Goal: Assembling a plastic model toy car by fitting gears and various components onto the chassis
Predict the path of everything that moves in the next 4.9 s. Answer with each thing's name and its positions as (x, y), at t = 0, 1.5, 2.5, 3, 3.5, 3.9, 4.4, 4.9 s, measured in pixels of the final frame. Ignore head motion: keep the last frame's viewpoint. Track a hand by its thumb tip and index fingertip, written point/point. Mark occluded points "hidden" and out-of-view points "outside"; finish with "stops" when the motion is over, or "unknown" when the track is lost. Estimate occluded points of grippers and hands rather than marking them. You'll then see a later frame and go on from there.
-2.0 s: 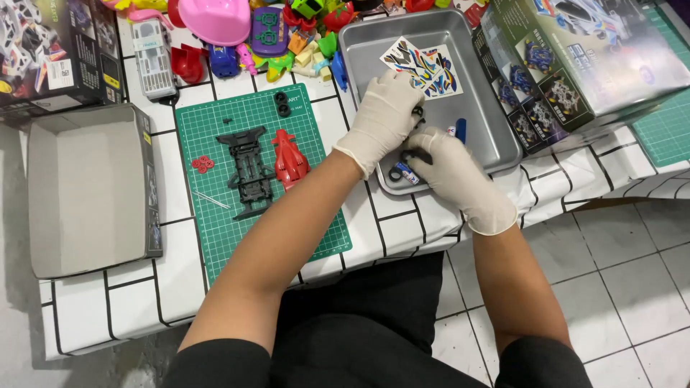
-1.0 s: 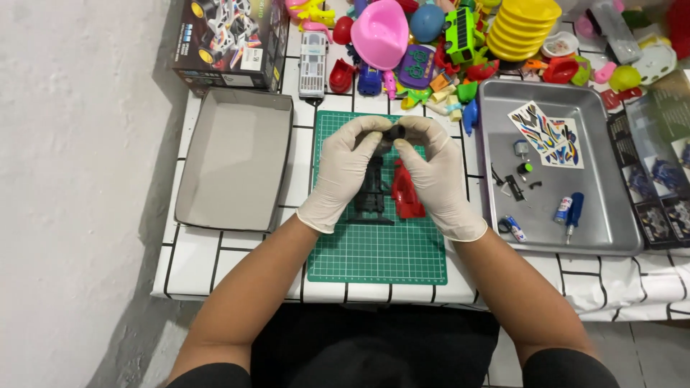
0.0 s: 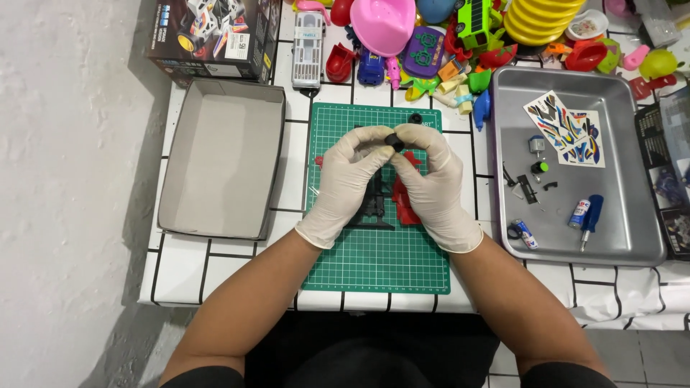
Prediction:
black rubber tire: (395, 141) (396, 146) (431, 129) stops
black wheel hub: (392, 140) (396, 146) (431, 130) (430, 130) (431, 131) (438, 135) stops
left hand: (398, 146)/(390, 130) (394, 144)/(389, 129) (378, 140)/(377, 116) (381, 140)/(380, 117) (398, 147)/(401, 133) (480, 192)/(482, 185) (535, 230)/(539, 219) (525, 233)/(526, 219)
right hand: (388, 151)/(401, 131) (418, 139)/(407, 135) (431, 137)/(438, 126) (426, 138)/(433, 125) (433, 140)/(441, 125) (556, 163)/(540, 130) (587, 183)/(559, 161) (574, 183)/(547, 168)

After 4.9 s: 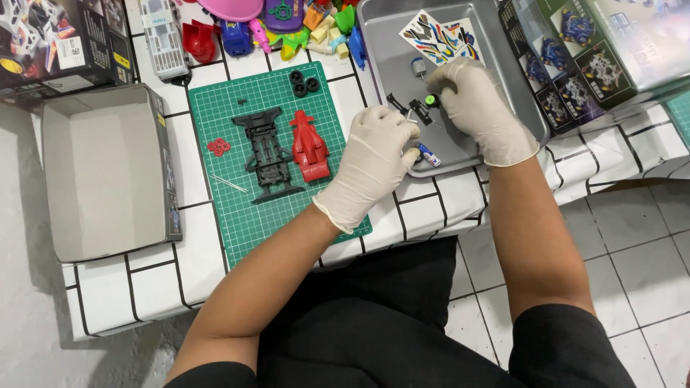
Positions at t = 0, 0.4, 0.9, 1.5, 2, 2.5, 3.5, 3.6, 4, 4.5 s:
black rubber tire: (415, 155) (391, 144) (356, 127) (305, 103) (257, 106) (268, 107) (264, 112) (260, 109) (270, 114) (271, 118)
black wheel hub: (434, 94) (443, 97) (442, 95) (338, 102) (259, 103) (267, 107) (257, 111) (256, 111) (267, 117) (270, 118)
left hand: (417, 152)/(415, 139) (425, 159)/(409, 141) (410, 150)/(409, 140) (308, 113)/(301, 82) (245, 104)/(241, 82) (258, 108)/(253, 89) (262, 113)/(253, 89) (259, 112)/(249, 87) (262, 124)/(249, 94) (264, 124)/(254, 103)
right hand: (453, 91)/(427, 85) (440, 105)/(425, 89) (449, 101)/(430, 88) (331, 119)/(329, 91) (249, 116)/(250, 91) (256, 116)/(256, 95) (253, 120)/(253, 101) (253, 119)/(262, 88) (269, 121)/(273, 102) (271, 127)/(273, 107)

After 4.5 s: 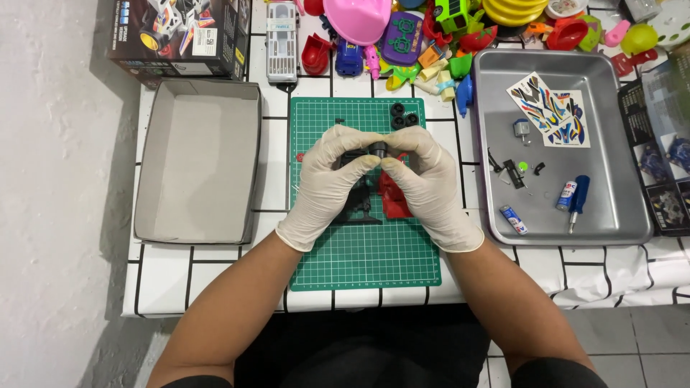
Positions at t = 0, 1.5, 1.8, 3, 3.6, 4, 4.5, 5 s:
black rubber tire: (377, 150) (372, 140) (391, 133) (410, 110) (411, 111) stops
black wheel hub: (382, 151) (372, 140) (391, 133) (410, 110) (411, 111) stops
left hand: (383, 160)/(378, 136) (373, 142)/(370, 130) (366, 137)/(369, 123) (333, 130)/(339, 112) (336, 129)/(347, 113) (335, 135)/(343, 120) (333, 137)/(344, 124) (340, 129)/(354, 126)
right hand: (381, 160)/(388, 141) (369, 156)/(383, 126) (388, 140)/(399, 118) (422, 115)/(412, 103) (422, 118)/(414, 106) (426, 118)/(420, 103) (497, 150)/(487, 137) (525, 186)/(524, 176)

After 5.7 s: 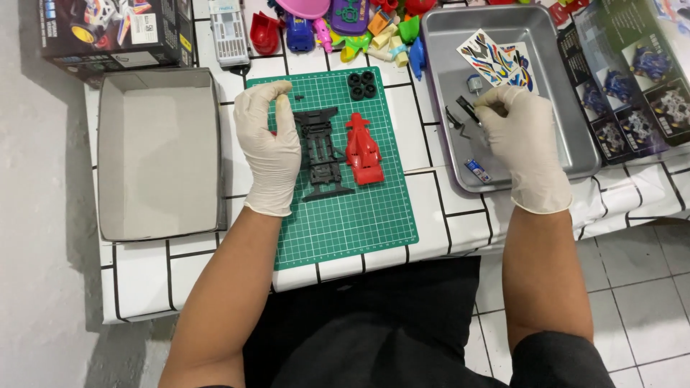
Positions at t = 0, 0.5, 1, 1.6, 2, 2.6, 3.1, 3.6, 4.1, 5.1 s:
flat black rectangular plastic part: (468, 109) (315, 88) (295, 92) stops
narrow black plastic clip: (453, 119) (453, 119) (453, 119) (453, 119) (452, 118) (440, 84) (304, 78) (298, 83) (324, 80) (313, 86)
left hand: (279, 96)/(289, 87) (271, 104)/(277, 92) (275, 104)/(278, 94) (319, 107)/(324, 101) (322, 106)/(329, 104) (272, 98)/(275, 87) (272, 101)/(273, 86) (273, 101)/(276, 87) stops
right hand: (480, 113)/(475, 105) (328, 84)/(320, 81) (302, 83)/(299, 85) (468, 101)/(453, 106) (460, 131)/(455, 125) (440, 91)/(431, 80) (322, 79)/(313, 74) (315, 84)/(304, 77) (345, 84)/(338, 86) (331, 91)/(324, 88)

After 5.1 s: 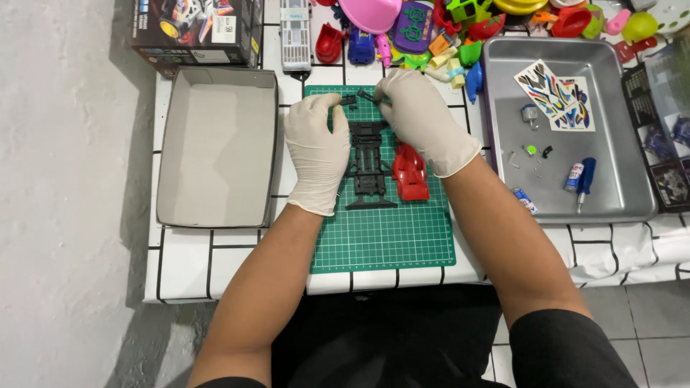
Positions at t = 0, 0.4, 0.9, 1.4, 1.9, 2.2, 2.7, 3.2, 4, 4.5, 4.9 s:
small green gear: (532, 149) (532, 149) (534, 149) (535, 149) (530, 150) (534, 150) (530, 145) (526, 141) (397, 224) (391, 222) (395, 219)
left hand: (335, 109)/(340, 99) (355, 107)/(362, 100) (381, 122)/(382, 122) (384, 125)/(385, 125) (382, 124)/(383, 124) (380, 123)/(382, 123) (381, 124)/(382, 123) (381, 122)/(382, 122) (376, 219)/(372, 218) (382, 229)/(377, 227) (390, 220)/(385, 220)
right hand: (385, 104)/(378, 100) (491, 115)/(483, 109) (507, 153)/(503, 148) (545, 149)/(540, 145) (538, 152)/(531, 150) (536, 153)/(532, 154) (540, 152)/(531, 146) (525, 147)/(523, 135) (388, 227)/(390, 218) (393, 224)/(393, 221) (401, 219)/(400, 216)

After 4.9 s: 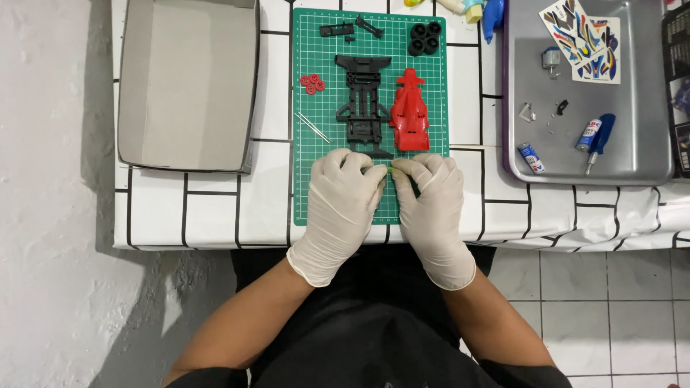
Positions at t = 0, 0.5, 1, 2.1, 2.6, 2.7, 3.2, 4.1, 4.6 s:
left hand: (383, 170)/(378, 170) (382, 170)/(377, 167) (381, 169)/(377, 167) (381, 171)/(379, 170) (382, 172)/(379, 165) (382, 171)/(380, 162) (381, 172)/(379, 165) (389, 171)/(386, 162) (522, 119)/(519, 114)
right hand: (396, 170)/(395, 167) (394, 169)/(398, 165) (396, 172)/(396, 166) (394, 169)/(396, 169) (395, 171)/(396, 168) (396, 172)/(396, 168) (397, 169)/(396, 165) (403, 174)/(403, 171) (548, 131)/(549, 126)

